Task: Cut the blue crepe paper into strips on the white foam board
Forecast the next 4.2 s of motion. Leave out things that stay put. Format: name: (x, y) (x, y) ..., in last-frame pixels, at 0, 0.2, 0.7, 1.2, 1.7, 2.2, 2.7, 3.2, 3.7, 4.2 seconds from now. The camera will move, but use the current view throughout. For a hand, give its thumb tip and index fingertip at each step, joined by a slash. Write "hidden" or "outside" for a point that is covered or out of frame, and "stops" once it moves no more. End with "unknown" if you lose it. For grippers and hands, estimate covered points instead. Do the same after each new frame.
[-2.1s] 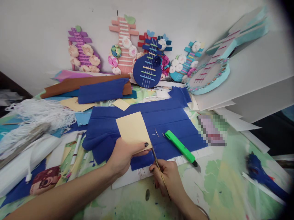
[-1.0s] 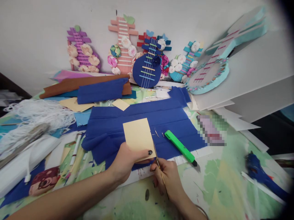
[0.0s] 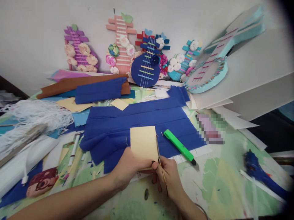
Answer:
pale yellow rectangular card: (144, 145) (144, 145) (147, 148) (149, 153) (149, 153) (150, 151) (137, 131) (124, 138) (119, 111) (126, 108)
gold-handled scissors: (161, 165) (161, 165) (162, 163) (164, 163) (164, 162) (168, 159) (219, 168) (224, 169) (230, 171) (236, 172)
green utility knife: (180, 147) (180, 147) (180, 147) (180, 147) (180, 147) (180, 147) (180, 147) (180, 147) (180, 147) (175, 139)
left hand: (161, 165)/(158, 163) (161, 166)/(157, 163) (167, 167)/(163, 164) (163, 172)/(163, 160) (162, 173)/(163, 161) (159, 161)/(159, 158) (143, 140)/(146, 140) (129, 139)/(130, 137) (120, 115)/(119, 115) (126, 110)/(122, 111)
right hand: (150, 160)/(151, 172) (149, 160)/(152, 173) (156, 158)/(152, 172) (157, 156)/(155, 168) (155, 155)/(156, 170) (163, 153)/(159, 167) (212, 167)/(213, 164) unknown

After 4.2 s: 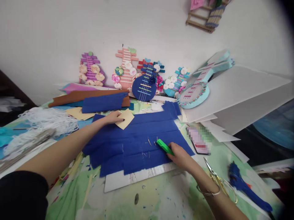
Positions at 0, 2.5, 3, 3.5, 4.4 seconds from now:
pale yellow rectangular card: (125, 119) (95, 101) (93, 113) (100, 114) (149, 150)
green utility knife: (166, 149) (218, 119) (191, 121) (173, 118) (166, 149)
large blue crepe paper sheet: (139, 139) (156, 128) (145, 149) (137, 144) (134, 148)
left hand: (125, 121)/(121, 121) (95, 108)/(98, 104) (94, 118)/(97, 115) (105, 119)/(102, 117) (151, 155)/(150, 151)
right hand: (170, 154)/(169, 150) (201, 122)/(206, 128) (183, 123)/(186, 127) (174, 121)/(173, 120) (154, 146)/(157, 147)

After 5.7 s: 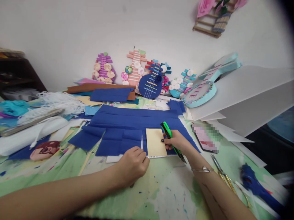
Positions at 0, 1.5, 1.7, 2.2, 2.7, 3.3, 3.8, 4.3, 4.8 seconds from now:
green utility knife: (172, 139) (164, 135) stops
left hand: (146, 159)/(144, 164) (145, 161)/(145, 166) (147, 165)/(145, 171) (150, 175)/(145, 181) (150, 174)/(145, 180) (151, 167)/(154, 157) stops
right hand: (162, 141)/(163, 137) (159, 141)/(162, 144) stops

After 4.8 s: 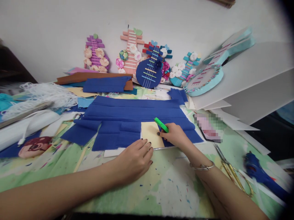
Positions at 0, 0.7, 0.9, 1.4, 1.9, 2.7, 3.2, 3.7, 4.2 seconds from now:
green utility knife: (164, 127) (165, 127) (164, 127) (165, 127) (165, 127) (165, 127) (165, 127) (164, 127) (190, 115)
left hand: (154, 161)/(154, 150) (144, 140)/(143, 129) (144, 139)/(144, 129) (143, 140)/(145, 130) (143, 140)/(147, 130) (143, 140)/(148, 130) (144, 141)/(148, 130) (148, 149)/(148, 130) (152, 151)/(150, 130)
right hand: (160, 133)/(163, 135) (162, 136)/(165, 136) (162, 136)/(164, 137) (162, 136)/(163, 136) (162, 136)/(163, 136) (162, 136)/(163, 136) (162, 136)/(163, 136) (162, 136)/(164, 137) (187, 105)/(182, 112)

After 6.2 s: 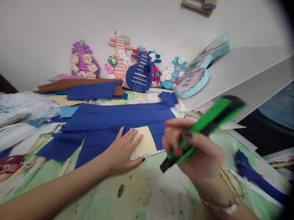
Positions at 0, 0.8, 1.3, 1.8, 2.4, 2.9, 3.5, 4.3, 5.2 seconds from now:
green utility knife: (202, 131) (177, 123) (169, 128) (168, 130) (167, 132) (168, 131) (167, 131) (168, 134) (168, 134)
left hand: (142, 157)/(144, 137) (150, 155)/(146, 138) (148, 150)/(147, 133) (147, 150)/(147, 133) unknown
right hand: (183, 121)/(170, 118) (157, 120)/(161, 117) (154, 126)/(154, 123) (154, 127)/(153, 123) (153, 128)/(152, 125) (153, 128)/(153, 125) (153, 128)/(153, 126) (153, 129)/(154, 126) (153, 130)/(154, 128)

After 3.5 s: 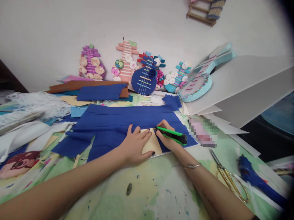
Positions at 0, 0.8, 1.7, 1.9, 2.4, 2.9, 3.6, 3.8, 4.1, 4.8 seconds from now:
green utility knife: (172, 134) (174, 136) (174, 137) (173, 137) (174, 138) (175, 138) (176, 138) (176, 138) (176, 142) (172, 141)
right hand: (158, 131)/(159, 128) (159, 131)/(160, 129) (159, 132)/(160, 131) (159, 132)/(160, 130) (160, 133)/(160, 131) (160, 133)/(161, 132) (160, 134)/(161, 132) stops

